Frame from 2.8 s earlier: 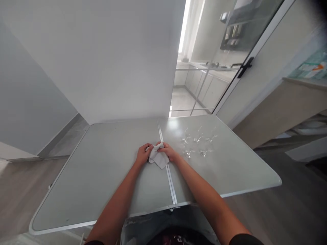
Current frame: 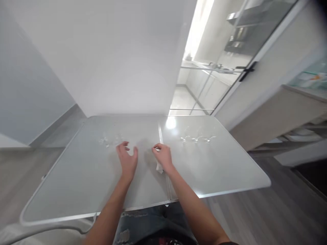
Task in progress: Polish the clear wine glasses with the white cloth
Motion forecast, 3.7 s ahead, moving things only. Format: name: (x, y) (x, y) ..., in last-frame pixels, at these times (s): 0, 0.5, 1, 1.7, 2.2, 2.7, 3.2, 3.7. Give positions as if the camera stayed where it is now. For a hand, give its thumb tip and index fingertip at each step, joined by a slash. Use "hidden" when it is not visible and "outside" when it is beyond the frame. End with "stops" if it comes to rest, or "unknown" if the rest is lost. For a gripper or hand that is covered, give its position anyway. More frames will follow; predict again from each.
white cloth: (159, 167) (197, 152) (177, 154) (146, 157) (207, 152) (186, 153) (139, 170) (148, 172)
clear wine glass: (184, 135) (186, 132) (136, 149) (105, 153) stops
clear wine glass: (197, 135) (199, 134) (177, 136) (139, 138) (136, 138) stops
clear wine glass: (211, 135) (211, 135) (211, 135) (211, 135) (212, 135) (190, 135) (132, 148) (127, 149)
left hand: (135, 148)/(128, 143) (196, 137)/(187, 127) (145, 151)/(136, 144) (113, 153)/(98, 147) (134, 171)/(131, 174) (133, 173)/(133, 175) stops
right hand: (154, 147)/(153, 147) (198, 137)/(202, 136) unknown

